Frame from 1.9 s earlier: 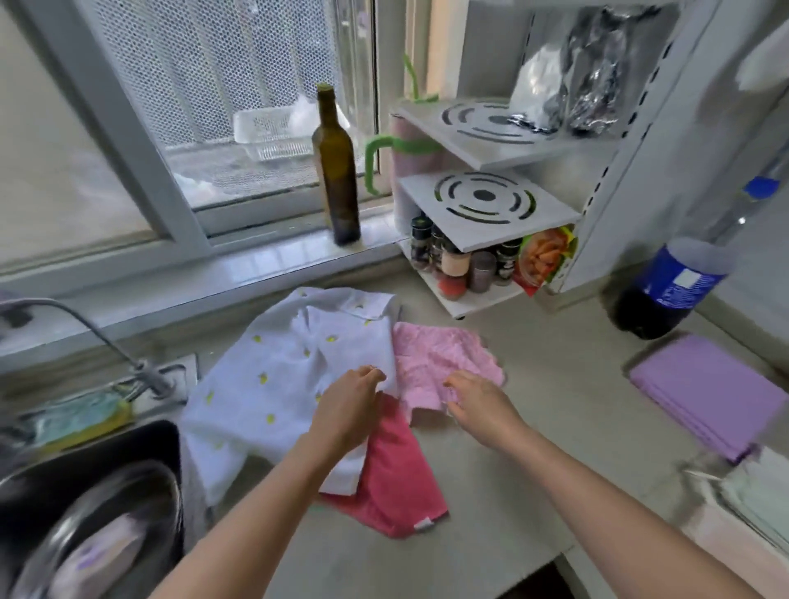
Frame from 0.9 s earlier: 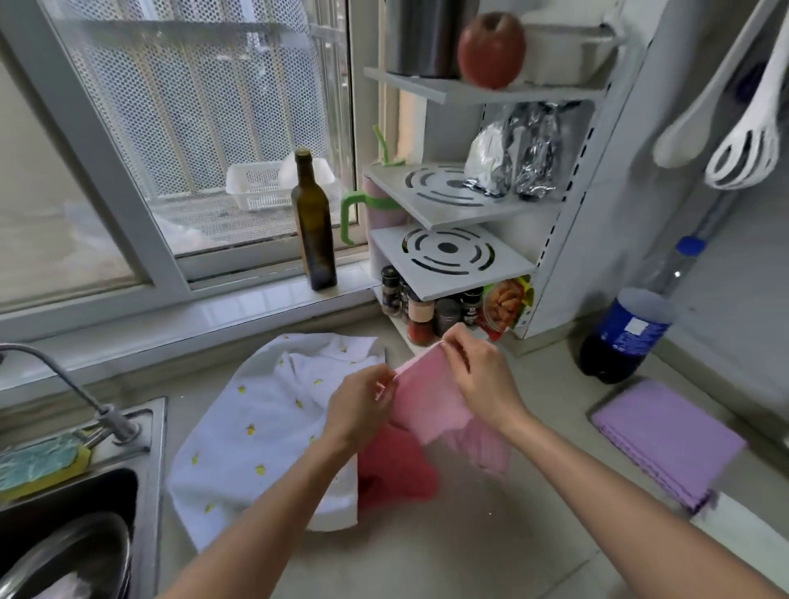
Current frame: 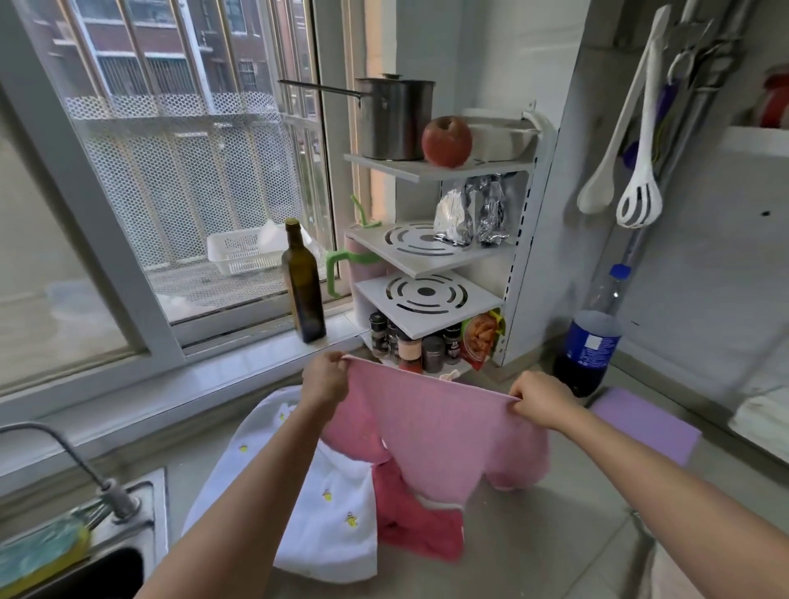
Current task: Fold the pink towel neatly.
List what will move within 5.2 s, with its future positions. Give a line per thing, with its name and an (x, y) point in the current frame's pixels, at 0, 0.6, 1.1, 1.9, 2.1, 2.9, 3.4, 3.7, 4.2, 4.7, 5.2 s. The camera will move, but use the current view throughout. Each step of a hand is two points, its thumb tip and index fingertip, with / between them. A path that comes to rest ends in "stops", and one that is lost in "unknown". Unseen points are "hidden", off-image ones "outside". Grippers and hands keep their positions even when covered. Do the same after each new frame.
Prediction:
light pink textured towel: (434, 426) (429, 401) (448, 512) (454, 518) (465, 513) (527, 493) (519, 495) (452, 501) (433, 502) (434, 503) (466, 483)
left hand: (345, 361)/(353, 363) (336, 396)/(339, 391) outside (471, 458)/(471, 452) (504, 458)/(509, 450) (599, 445)/(598, 442) (545, 415)/(549, 420) (445, 425)/(442, 434) (357, 464)/(362, 464) (343, 503)/(358, 494) (396, 431)/(410, 433)
right hand: (519, 402)/(522, 416) (514, 383)/(509, 376) (556, 560)/(557, 573) (573, 491)/(582, 493) (572, 494)/(582, 493) (656, 494)/(667, 484) (616, 486)/(626, 479) (494, 503)/(496, 509) (393, 587)/(389, 547) outside/(387, 586) (514, 464)/(506, 462)

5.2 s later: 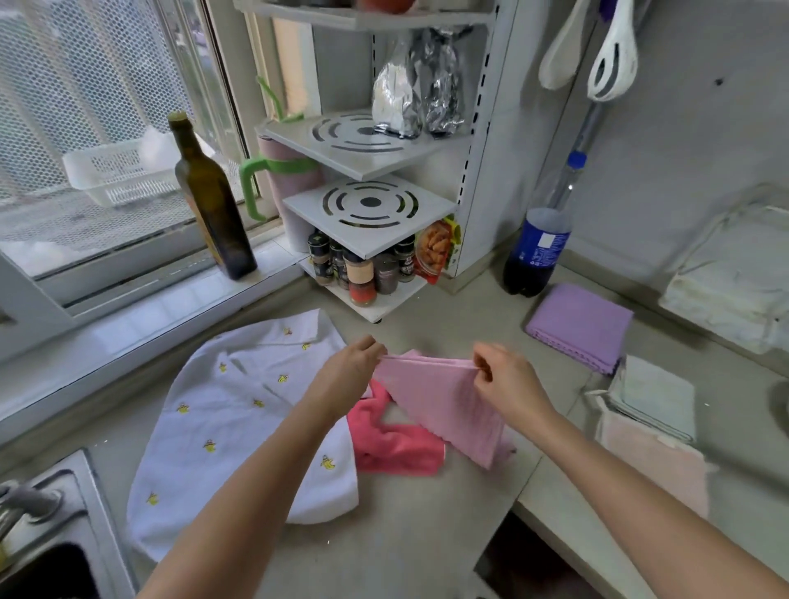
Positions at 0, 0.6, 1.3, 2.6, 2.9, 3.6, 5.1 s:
light pink textured towel: (444, 401) (518, 317) (541, 381) (548, 374) (520, 438) (490, 405) (490, 397)
left hand: (361, 362)/(376, 361) (485, 271)/(466, 278) (471, 358)/(471, 357) (476, 313)/(477, 321) (463, 354)/(466, 361) (447, 357)/(442, 343) (451, 453)/(476, 424)
right hand: (488, 374)/(482, 374) (599, 275)/(596, 282) (598, 364)/(593, 363) (580, 327)/(581, 329) (556, 359)/(559, 363) (508, 336)/(507, 333) (539, 441)/(510, 409)

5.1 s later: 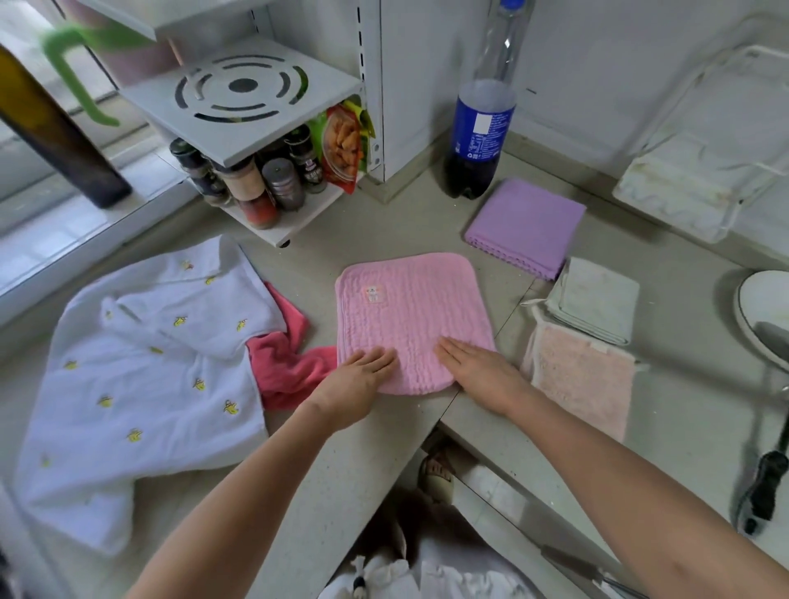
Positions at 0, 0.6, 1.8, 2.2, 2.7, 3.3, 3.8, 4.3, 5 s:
light pink textured towel: (413, 321) (411, 300) (406, 287) (403, 290) (409, 298) (403, 308) (396, 310) (402, 326) (394, 315)
left hand: (372, 382)/(399, 350) (356, 300)/(346, 316) (350, 273)/(347, 261) (395, 288)/(383, 264) (388, 282)/(383, 271) (342, 358)/(367, 334) (427, 380)/(421, 322) (385, 327)/(385, 345) (354, 295)/(356, 309)
right hand: (464, 362)/(434, 332) (475, 294)/(478, 300) (443, 252)/(448, 235) (420, 273)/(417, 250) (440, 278)/(445, 268) (461, 357)/(438, 343) (464, 354)/(445, 338) (401, 316)/(402, 308) (387, 288)/(399, 282)

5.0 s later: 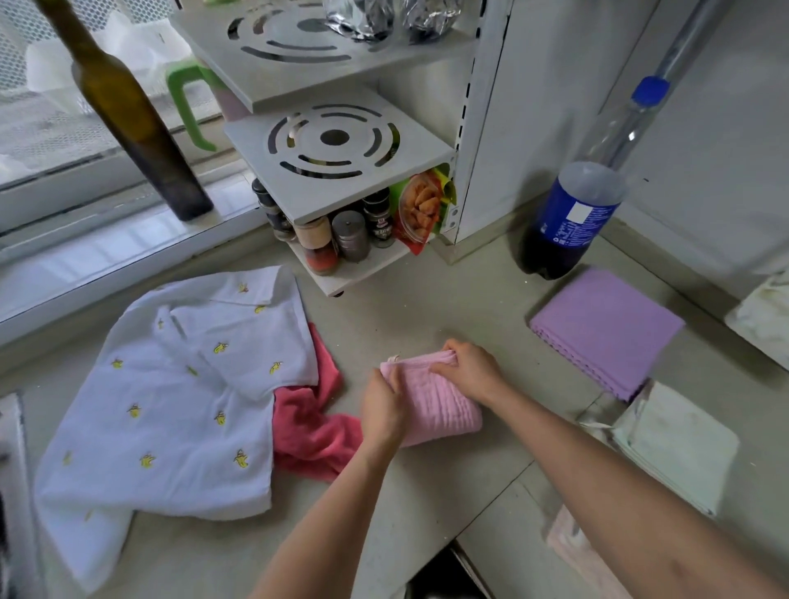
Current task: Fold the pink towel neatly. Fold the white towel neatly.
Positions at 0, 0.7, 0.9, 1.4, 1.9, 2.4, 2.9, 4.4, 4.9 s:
light pink textured towel: (432, 398) (431, 400) (431, 400) (427, 406) (430, 408) (458, 406) (536, 404) (533, 393) (533, 393)
left hand: (394, 366)/(393, 379) (393, 367)/(395, 377) (396, 365)/(397, 376) (402, 371)/(392, 371) (406, 370)/(393, 382) (442, 365)/(422, 387) (508, 352)/(502, 373) (246, 426)/(241, 412) (199, 467)/(174, 482)
right hand: (431, 365)/(445, 362) (455, 372)/(462, 379) (461, 370)/(468, 372) (437, 385)/(442, 361) (435, 377)/(439, 350) (464, 380)/(474, 368) (572, 397)/(568, 395) (295, 417)/(294, 406) (195, 430)/(206, 426)

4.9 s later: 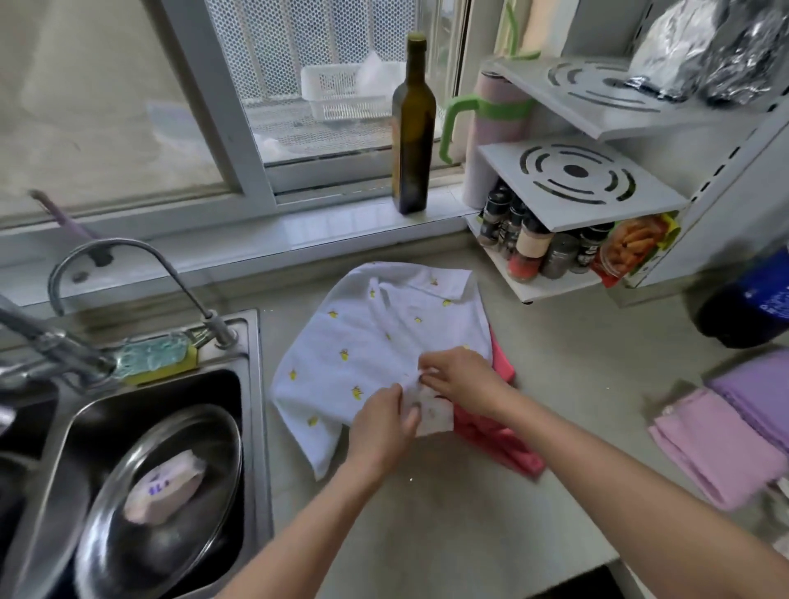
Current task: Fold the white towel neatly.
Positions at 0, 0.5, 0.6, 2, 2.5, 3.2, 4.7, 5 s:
white towel with yellow motifs: (376, 346) (398, 397) (406, 415) (441, 458) (463, 446) (475, 439) (661, 500) (649, 501)
left hand: (420, 402)/(400, 407) (387, 336)/(379, 344) (401, 357)/(394, 346) (367, 477)/(356, 492) (516, 402)/(517, 409) (571, 379)/(557, 391) outside outside
right hand: (421, 372)/(426, 373) (434, 347)/(468, 358) (455, 343)/(490, 357) (527, 499)/(543, 505) (592, 387)/(601, 394) (613, 409)/(610, 425) outside outside

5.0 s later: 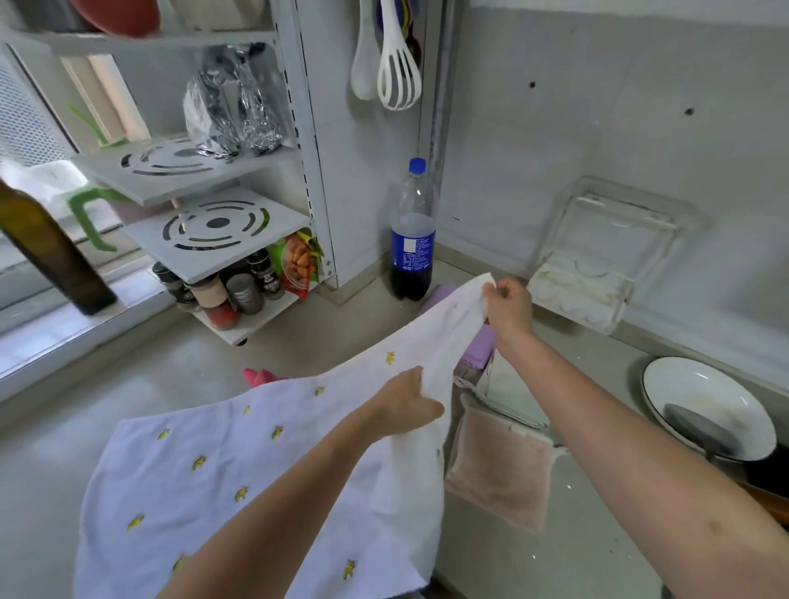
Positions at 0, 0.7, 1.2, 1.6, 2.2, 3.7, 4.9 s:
white towel with yellow motifs: (284, 469) (226, 516) (218, 515) (235, 505) (160, 504) outside outside
left hand: (433, 409)/(438, 403) (151, 502)/(140, 525) (88, 590)/(98, 589) outside/(83, 592) outside outside outside
right hand: (489, 285)/(489, 294) (170, 344)/(175, 354) (121, 409)/(113, 416) (117, 433)/(116, 439) (58, 387)/(73, 381) (1, 286)/(5, 285) (36, 290)/(64, 313)

